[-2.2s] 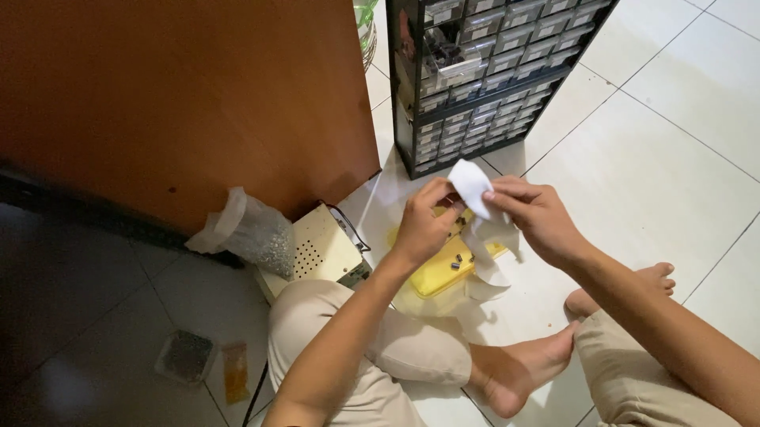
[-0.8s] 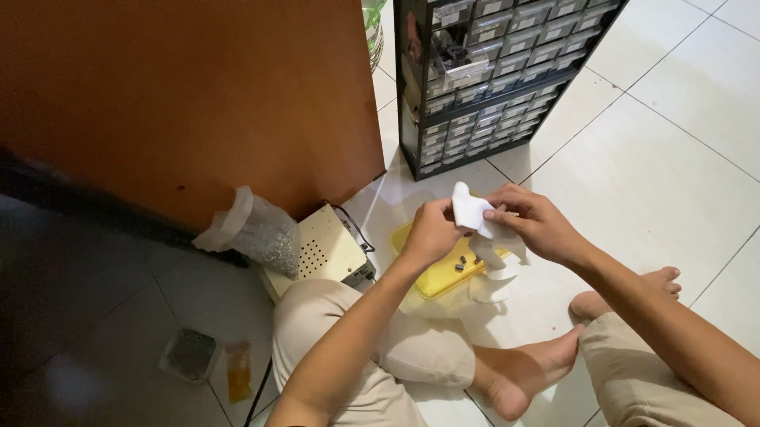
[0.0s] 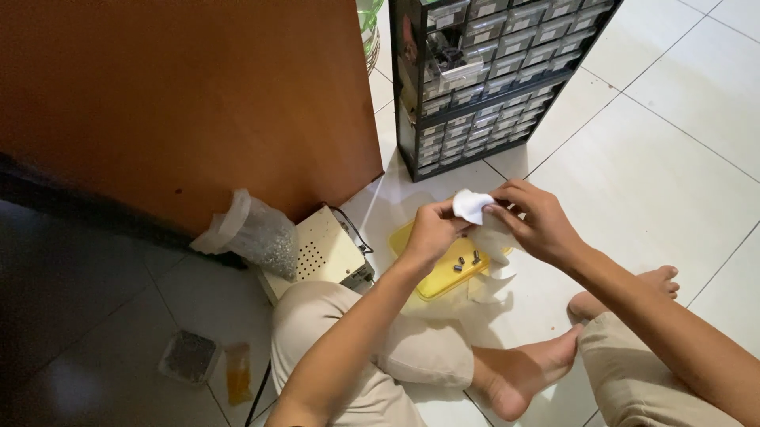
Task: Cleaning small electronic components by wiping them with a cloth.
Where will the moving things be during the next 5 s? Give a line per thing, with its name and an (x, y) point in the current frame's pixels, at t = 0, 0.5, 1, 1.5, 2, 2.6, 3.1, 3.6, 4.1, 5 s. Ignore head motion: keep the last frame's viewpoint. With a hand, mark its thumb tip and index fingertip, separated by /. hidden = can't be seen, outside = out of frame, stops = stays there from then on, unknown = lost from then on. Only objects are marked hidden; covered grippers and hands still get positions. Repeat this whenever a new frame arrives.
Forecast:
white cloth: (475, 210) (483, 229) (489, 222) (491, 223) (502, 195) (489, 220) (487, 226) (483, 221) (485, 219) (501, 201)
small dark capacitor: hidden hidden hidden hidden (458, 184) hidden hidden (462, 195) (465, 201) (470, 188)
left hand: (474, 221)/(469, 204) (469, 211)/(474, 217) (476, 215)/(476, 208) (476, 220)/(477, 214) (450, 185)/(452, 183) (474, 205)/(471, 203) (474, 209)/(470, 208) (460, 196)/(460, 195) (473, 206)/(472, 198) (472, 197)/(470, 186)
right hand: (490, 209)/(485, 202) (486, 217)/(478, 227) (492, 208)/(478, 221) (489, 210)/(480, 220) (511, 176)/(498, 185) (486, 206)/(476, 216) (481, 214)/(471, 226) (485, 204)/(471, 216) (486, 199)/(471, 213) (515, 183)/(499, 193)

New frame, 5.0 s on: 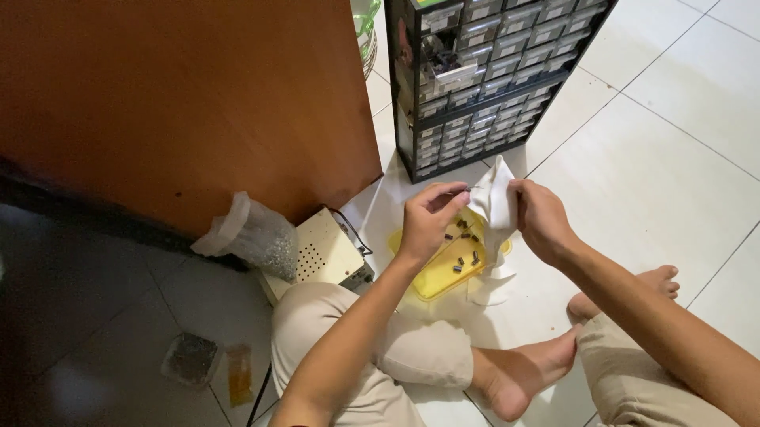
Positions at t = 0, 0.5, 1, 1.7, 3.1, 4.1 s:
white cloth: (498, 202) (484, 210) (494, 198) (486, 225) (483, 211) (476, 210)
left hand: (469, 198)/(466, 187) (473, 209)/(459, 200) (464, 198)/(452, 200) (462, 218)/(462, 211) (460, 213)/(452, 203) (471, 221)/(470, 211)
right hand: (511, 184)/(496, 193) (482, 210)/(472, 208) (497, 194)/(494, 196) (487, 215)/(476, 225) (486, 205)/(479, 219) (476, 212)/(473, 208)

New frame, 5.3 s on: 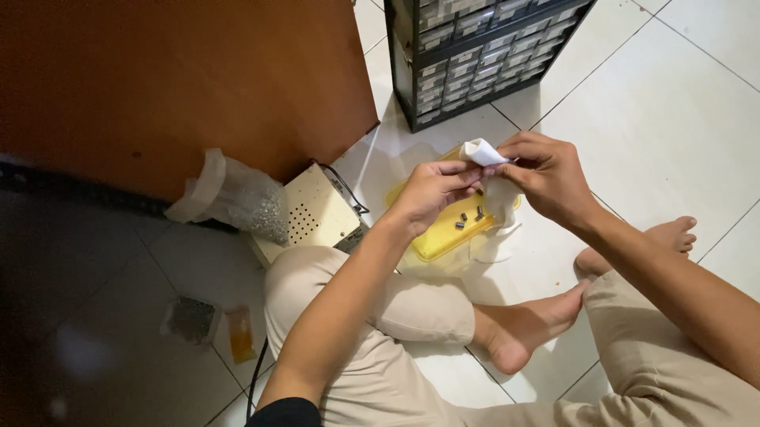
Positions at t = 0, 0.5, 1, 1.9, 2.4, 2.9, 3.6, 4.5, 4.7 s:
white cloth: (490, 165) (493, 160) (505, 143) (493, 165) (500, 151) (489, 180) (487, 175) (504, 154) (487, 166)
small dark capacitor: (411, 222) (411, 222) (411, 222) (444, 178) (464, 153) (477, 176) (471, 166) (465, 160) (478, 163)
left hand: (478, 175)/(480, 167) (428, 20)/(431, 3) outside/(423, 2) (433, 213)/(435, 212) (459, 161)/(454, 135) (472, 182)/(458, 171) (475, 174)/(455, 171) (464, 170)/(465, 133) (479, 169)/(474, 152)
right hand: (489, 171)/(489, 161) (491, 167)/(489, 161) (501, 149)/(506, 143) (493, 165)/(494, 157) (524, 141)/(512, 142) (486, 180)/(483, 166) (497, 168)/(480, 163) (519, 141)/(507, 137) (483, 168)/(477, 156)

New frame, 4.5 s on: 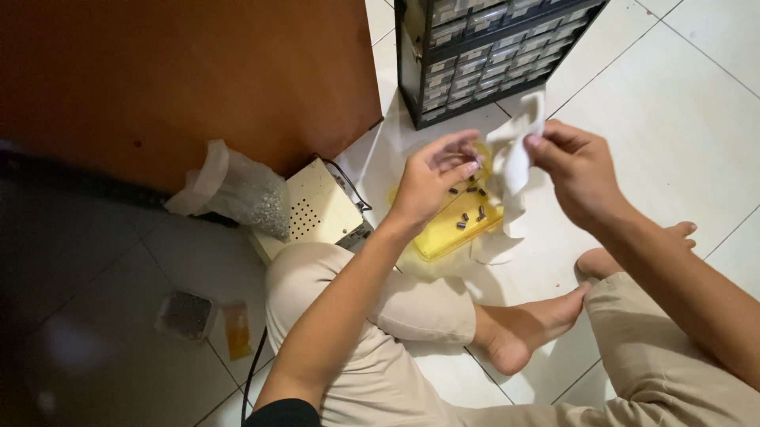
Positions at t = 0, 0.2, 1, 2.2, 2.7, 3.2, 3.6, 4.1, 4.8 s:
white cloth: (517, 157) (499, 168) (502, 187) (499, 189) (496, 192) (496, 200) (495, 194) (490, 202) (494, 184)
left hand: (475, 171)/(477, 134) (491, 171)/(486, 153) (491, 175)/(484, 160) (485, 175)/(477, 159) (482, 182)/(473, 164) (473, 187)/(465, 172) (462, 173)/(468, 176) (467, 189)/(464, 173) (465, 159)/(483, 159)
right hand: (533, 144)/(520, 139) (495, 170)/(489, 158) (504, 166)/(493, 163) (503, 169)/(494, 164) (497, 176)/(492, 169) (497, 184)/(493, 180) (495, 175)/(493, 172) (491, 187)/(487, 177) (499, 171)/(496, 163)

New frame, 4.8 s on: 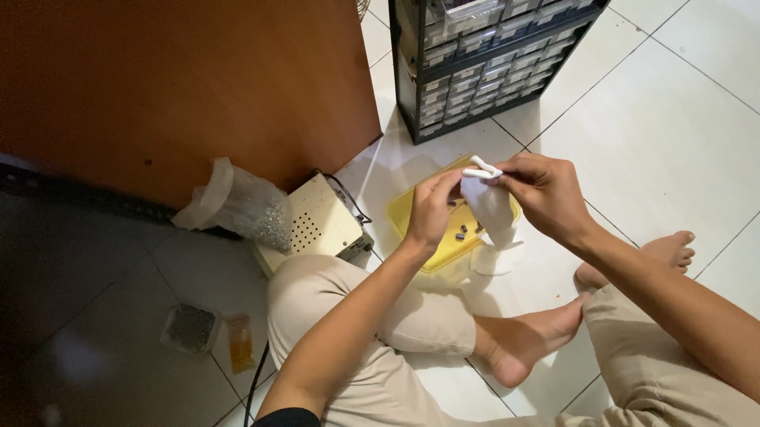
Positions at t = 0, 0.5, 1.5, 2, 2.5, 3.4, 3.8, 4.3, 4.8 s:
white cloth: (487, 196) (487, 195) (494, 193) (493, 197) (494, 199) (509, 176) (508, 181) (509, 169) (489, 195)
small dark capacitor: hidden hidden hidden (441, 209) (441, 209) hidden hidden (468, 169) (473, 170)
left hand: (459, 171)/(476, 171) (459, 169)/(473, 169) (480, 189)/(475, 176) (439, 80)/(438, 76) outside (437, 214)/(436, 201) (459, 216)/(460, 207) (466, 174)/(464, 158) (477, 181)/(460, 160)
right hand: (491, 183)/(489, 175) (494, 176)/(488, 174) (494, 184)/(493, 172) (497, 187)/(496, 179) (499, 188)/(497, 182) (519, 165)/(514, 153) (514, 170)/(510, 159) (522, 155)/(516, 148) (491, 186)/(487, 172)

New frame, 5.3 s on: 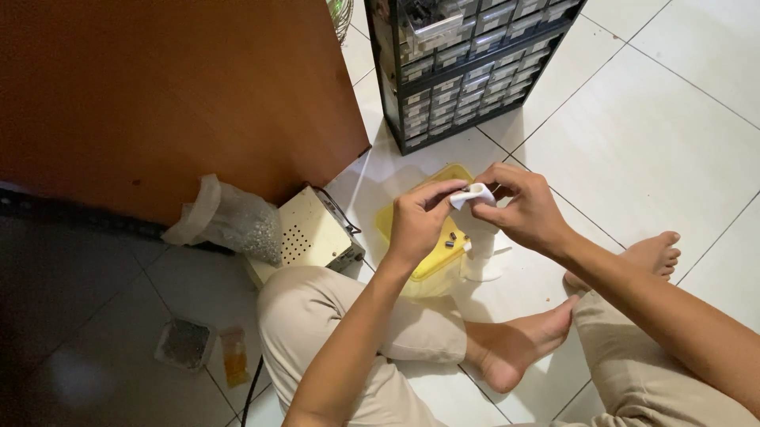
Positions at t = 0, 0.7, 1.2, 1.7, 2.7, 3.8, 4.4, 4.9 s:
white cloth: (473, 204) (480, 196) (482, 186) (476, 205) (481, 209) (481, 205) (483, 205) (479, 211)
left hand: (462, 197)/(465, 185) (429, 172)/(430, 164) (455, 185)/(442, 157) (464, 199)/(449, 176) (462, 200)/(443, 190) (465, 191)/(465, 183) (466, 197)/(470, 191) (460, 211)/(463, 202)
right hand: (468, 209)/(469, 192) (480, 185)/(482, 176) (485, 173)/(479, 167) (475, 198)/(469, 190) (477, 198)/(470, 189) (479, 189)/(471, 185) (479, 190)/(472, 186) (476, 202)/(466, 200)

